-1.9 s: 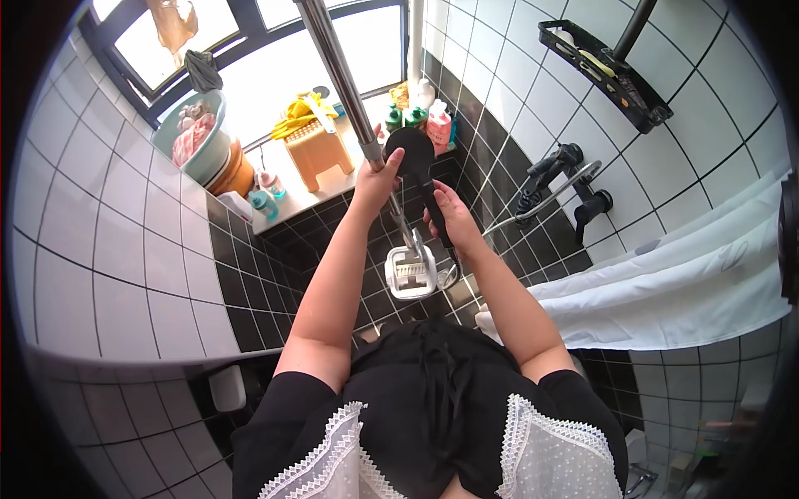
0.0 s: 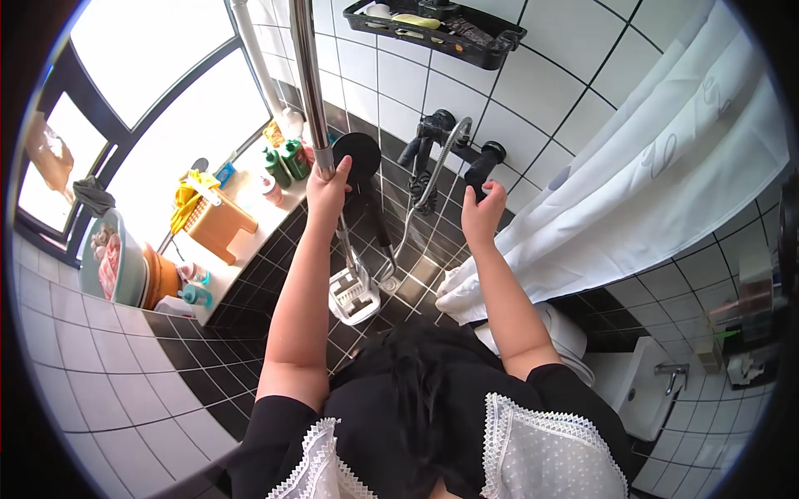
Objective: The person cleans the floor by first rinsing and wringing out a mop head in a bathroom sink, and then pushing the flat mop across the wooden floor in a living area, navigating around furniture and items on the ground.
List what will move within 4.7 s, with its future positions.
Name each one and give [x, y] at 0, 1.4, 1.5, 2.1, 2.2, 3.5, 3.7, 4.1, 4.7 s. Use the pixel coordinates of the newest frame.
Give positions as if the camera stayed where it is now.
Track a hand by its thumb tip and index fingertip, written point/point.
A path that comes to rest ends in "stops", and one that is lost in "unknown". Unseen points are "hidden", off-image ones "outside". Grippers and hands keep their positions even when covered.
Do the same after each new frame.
flat mop with metal pole: [325, 162] [249, 202] [247, 205] [205, 261] [199, 277] [208, 314] [231, 335] [222, 358] [261, 378]
black handheld shower head: [360, 166] [291, 197] [289, 199] [297, 227] [315, 240] [367, 255] [365, 258] [352, 261] [359, 260]
left hand: [348, 157]/[338, 170] [278, 191]/[271, 182] [278, 192]/[270, 183] [235, 244]/[220, 232] [228, 261]/[222, 250] [228, 285]/[229, 282] [244, 305]/[244, 302] [231, 324]/[231, 323] [273, 340]/[273, 336]
right hand: [471, 189]/[488, 186] [301, 170]/[298, 172] [301, 171]/[300, 177] [329, 253]/[325, 232] [346, 263]/[341, 244] [387, 283]/[390, 268] [384, 285]/[387, 270] [374, 286]/[375, 272] [380, 285]/[383, 270]

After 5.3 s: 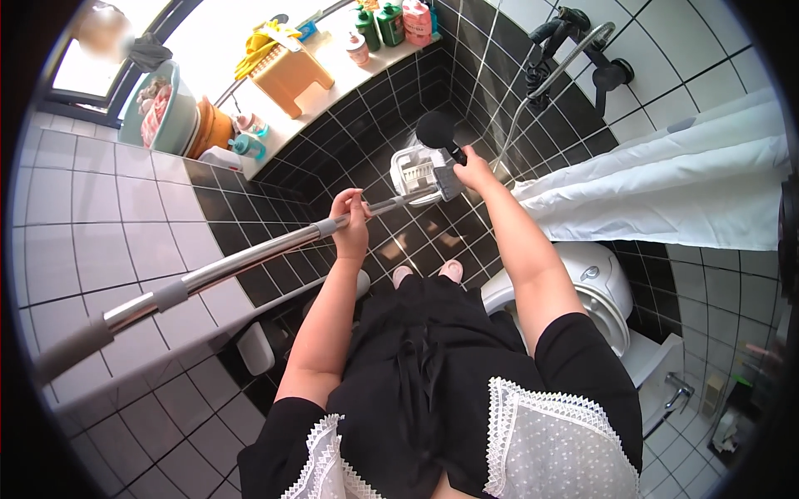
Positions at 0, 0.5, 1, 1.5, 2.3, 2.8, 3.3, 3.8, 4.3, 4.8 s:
flat mop with metal pole: [325, 228] [305, 198] [278, 198] [288, 216] [299, 201] [247, 208] [257, 228] [339, 250] [391, 241] [407, 274]
black handheld shower head: [438, 133] [468, 138] [463, 132] [441, 140] [446, 131] [428, 126] [444, 124] [440, 134] [419, 144] [416, 158]
left hand: [358, 196]/[361, 191] [325, 172]/[327, 169] [303, 164]/[318, 169] [307, 184]/[322, 200] [314, 164]/[325, 182] [259, 180]/[276, 195] [260, 190]/[286, 202] [359, 215]/[361, 225] [392, 234]/[396, 225] [401, 234]/[399, 236]
right hand: [457, 167]/[463, 153] [481, 173]/[487, 163] [478, 166]/[484, 154] [458, 172]/[465, 160] [458, 165]/[467, 155] [442, 161]/[450, 149] [454, 160]/[462, 147] [450, 170]/[458, 158] [435, 177]/[441, 163] [435, 189]/[441, 175]

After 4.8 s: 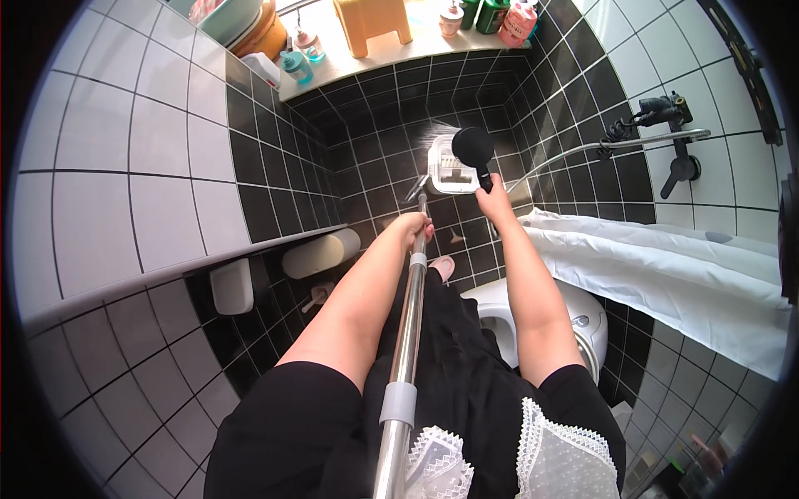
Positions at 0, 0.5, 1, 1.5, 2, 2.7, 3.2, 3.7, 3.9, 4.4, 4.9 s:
flat mop with metal pole: [418, 259] [382, 231] [395, 243] [401, 245] [408, 250] [411, 258] [380, 284] [388, 288] stops
black handheld shower head: [474, 151] [496, 147] [511, 151] [498, 131] [487, 126] [497, 130] [503, 137] [490, 118] [489, 116] [478, 116] [479, 120]
left hand: [428, 218]/[424, 218] [409, 188]/[409, 189] [436, 205]/[435, 202] [431, 209]/[429, 202] [434, 215]/[434, 174] [441, 219]/[440, 197] [430, 226]/[436, 208] [435, 230]/[439, 212] stops
right hand: [482, 189]/[491, 178] [496, 186]/[505, 175] [509, 187]/[518, 179] [501, 170]/[510, 161] [489, 163]/[500, 153] [498, 168]/[509, 158] [504, 175]/[511, 166] [496, 156]/[506, 146] [494, 154]/[503, 143] [485, 153]/[493, 143] [487, 155]/[496, 144]

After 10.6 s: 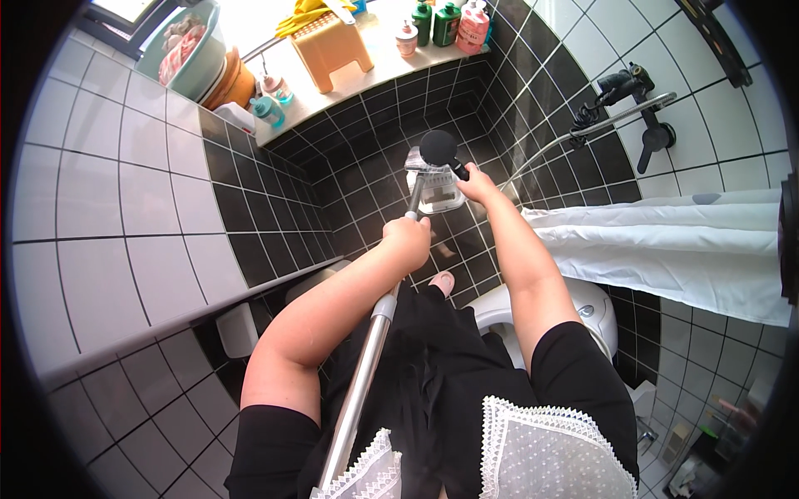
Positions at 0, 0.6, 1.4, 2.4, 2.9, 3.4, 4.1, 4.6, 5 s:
flat mop with metal pole: [385, 307] [384, 307] [328, 302] [360, 248] [337, 167] [326, 163] [322, 160] stops
black handheld shower head: [441, 151] [428, 149] [455, 135] [472, 172] [469, 173] [472, 171] [460, 170] [462, 173] [468, 172]
left hand: [417, 244]/[419, 227] [416, 246]/[419, 226] [376, 245]/[404, 218] [392, 239]/[395, 217] [405, 168]/[407, 165] [393, 164]/[393, 162] [386, 162]/[385, 159] [389, 159]/[389, 158] [392, 160]/[391, 159]
right hand: [458, 182]/[465, 171] [448, 182]/[453, 164] [463, 170]/[473, 160] [476, 206]/[483, 197] [469, 207]/[474, 199] [473, 204]/[480, 197] [466, 205]/[472, 192] [470, 207]/[475, 195] [476, 205]/[481, 197]

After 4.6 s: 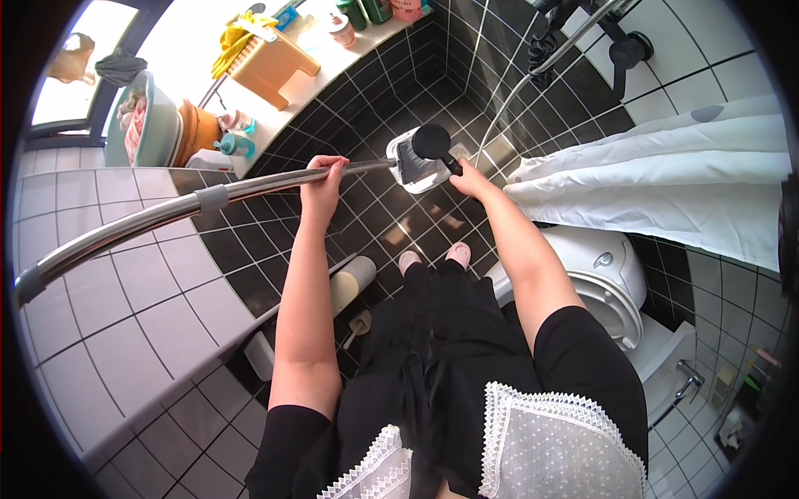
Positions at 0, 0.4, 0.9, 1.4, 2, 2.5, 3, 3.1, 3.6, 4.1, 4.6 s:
black handheld shower head: [434, 146] [440, 143] [433, 146] [429, 150] [434, 148] [437, 144] [421, 157] [421, 157] [432, 149] [431, 141] [437, 145]

